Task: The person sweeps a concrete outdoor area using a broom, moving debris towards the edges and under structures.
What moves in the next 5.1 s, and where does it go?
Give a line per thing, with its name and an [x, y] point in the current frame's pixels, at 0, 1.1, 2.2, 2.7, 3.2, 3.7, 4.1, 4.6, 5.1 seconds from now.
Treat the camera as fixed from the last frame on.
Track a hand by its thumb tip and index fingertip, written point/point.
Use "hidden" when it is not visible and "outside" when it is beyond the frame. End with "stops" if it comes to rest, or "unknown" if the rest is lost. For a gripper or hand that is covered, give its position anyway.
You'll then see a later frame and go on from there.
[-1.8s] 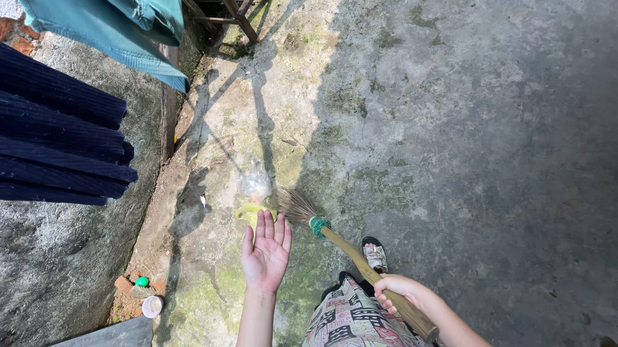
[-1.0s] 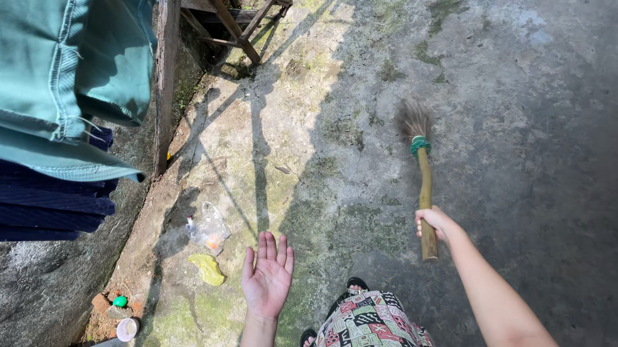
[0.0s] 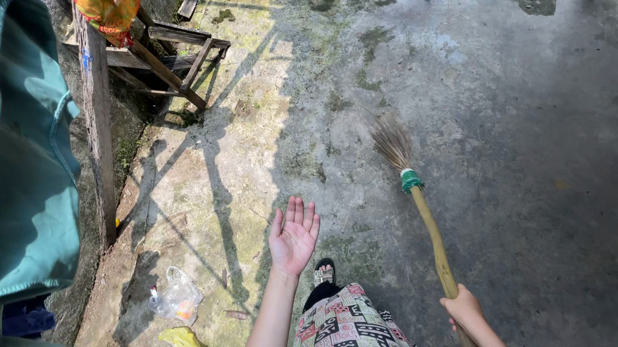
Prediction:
stick broom with wooden handle and green collar: [428, 220] [393, 170] [406, 99] [360, 73] [316, 105] [428, 18] [362, 34] outside outside
left hand: [280, 210]/[292, 199] [254, 135]/[264, 125] [281, 26]/[289, 15] outside outside outside outside outside outside
right hand: [443, 301]/[449, 294] [432, 232]/[432, 231] [449, 147]/[449, 149] [376, 106]/[378, 106] [374, 132]/[369, 136] [423, 51]/[426, 53] [391, 49]/[389, 52] [447, 9]/[437, 16] [417, 2]/[420, 4]

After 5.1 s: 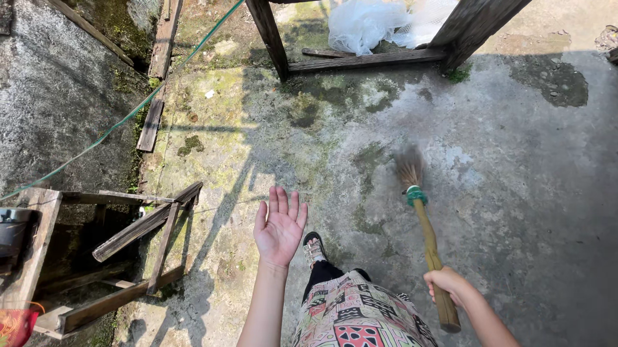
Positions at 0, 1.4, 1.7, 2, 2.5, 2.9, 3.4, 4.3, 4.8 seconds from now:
stick broom with wooden handle and green collar: [427, 231] [298, 202] [273, 212] [276, 122] [286, 191] [275, 221] [272, 134] [317, 167] [303, 180]
left hand: [263, 203]/[272, 190] [170, 174]/[177, 159] [160, 174]/[167, 158] [148, 198]/[154, 181] [156, 218]/[162, 201] [172, 196]/[179, 183] [159, 228]/[164, 214] [183, 197]/[190, 184] [174, 219]/[178, 208]
right hand: [425, 281]/[429, 283] [330, 251]/[331, 243] [329, 250]/[325, 245] [307, 161]/[308, 155] [319, 234]/[320, 225] [340, 257]/[335, 249] [290, 175]/[294, 172] [357, 216]/[359, 210] [326, 225]/[327, 221]

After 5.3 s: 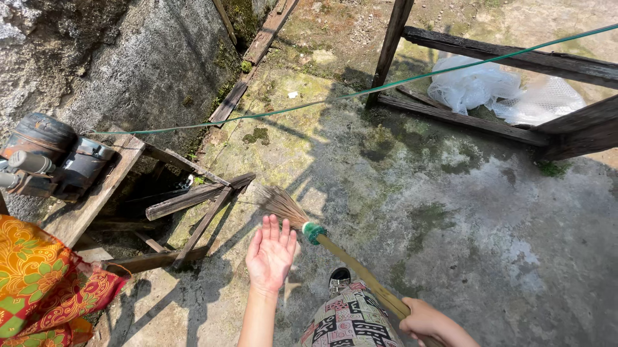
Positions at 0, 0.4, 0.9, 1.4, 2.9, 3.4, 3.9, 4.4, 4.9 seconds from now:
stick broom with wooden handle and green collar: [343, 256] [348, 205] [308, 327] [444, 329] outside outside outside outside outside
left hand: [259, 230]/[265, 219] [216, 278]/[220, 267] [233, 329]/[236, 316] outside outside outside outside outside outside
right hand: [404, 327]/[397, 314] [356, 261]/[359, 259] outside outside outside outside outside outside outside

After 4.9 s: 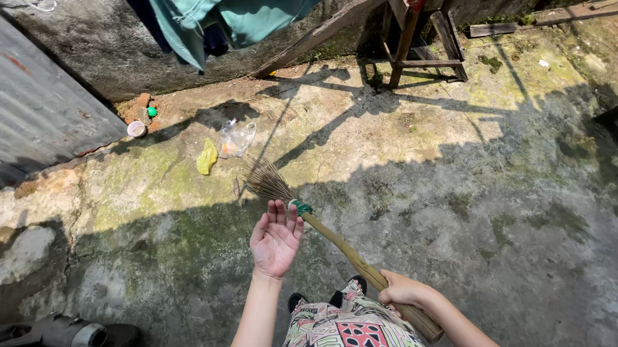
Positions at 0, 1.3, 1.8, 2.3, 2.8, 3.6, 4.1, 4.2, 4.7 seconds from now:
stick broom with wooden handle and green collar: [336, 240] [276, 107] [252, 221] [254, 126] [236, 183] [149, 151] [236, 222] [265, 249] outside
yellow plastic bag: [207, 157] [207, 157] [207, 157] [207, 157] [207, 157] [93, 141] [253, 111] stops
clear plastic bag with orange scrap: [237, 140] [191, 125] [231, 110] stops
left hand: [265, 216]/[270, 204] [148, 275]/[138, 260] [159, 272]/[148, 260] [149, 278]/[138, 268] [100, 283]/[88, 272] outside [85, 214]/[92, 199] [119, 208]/[128, 194] [296, 291]/[312, 287]
right hand: [383, 300]/[375, 282] [314, 109]/[316, 106] [281, 181]/[283, 178] [284, 116]/[284, 111] [279, 141]/[277, 145] [180, 165]/[184, 162] [297, 243]/[303, 241] [313, 267]/[318, 267] outside

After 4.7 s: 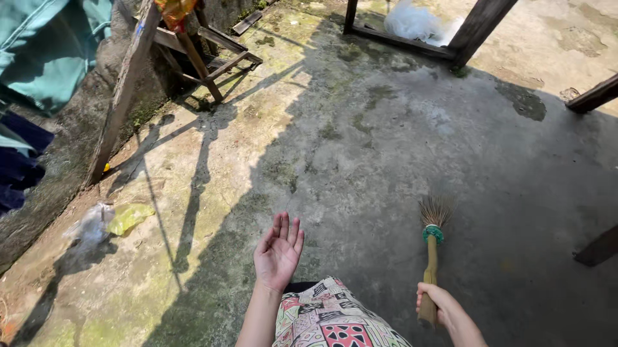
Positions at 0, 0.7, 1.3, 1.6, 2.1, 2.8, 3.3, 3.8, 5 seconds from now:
stick broom with wooden handle and green collar: [432, 258] [371, 182] [507, 180] [484, 154] [497, 81] outside outside outside outside
left hand: [270, 229]/[276, 215] [336, 117]/[344, 108] [404, 54]/[413, 48] [448, 33]/[455, 28] [503, 12]/[508, 9] outside outside outside outside
right hand: [417, 289]/[419, 292] [400, 213]/[400, 217] [485, 201]/[488, 203] [468, 170]/[469, 173] [519, 103]/[520, 106] outside outside outside outside

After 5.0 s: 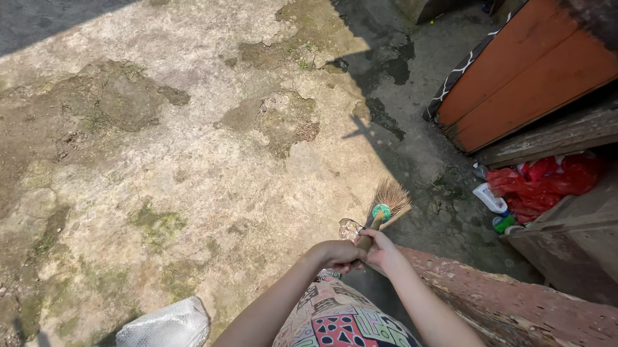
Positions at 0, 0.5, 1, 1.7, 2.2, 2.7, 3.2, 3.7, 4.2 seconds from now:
stick broom with wooden handle and green collar: [374, 228] [431, 181] [363, 104] [461, 84] [418, 61] [403, 25] [393, 5] outside outside
left hand: [368, 261]/[361, 268] [409, 207]/[401, 211] [350, 124]/[347, 137] [452, 87]/[472, 66] [422, 53]/[421, 48] [465, 10]/[464, 1] outside outside outside
right hand: [365, 232]/[364, 236] [418, 195]/[417, 202] [348, 126]/[349, 128] [463, 114]/[454, 115] [396, 90]/[396, 91] [433, 52]/[428, 60] [399, 34]/[395, 39] outside outside

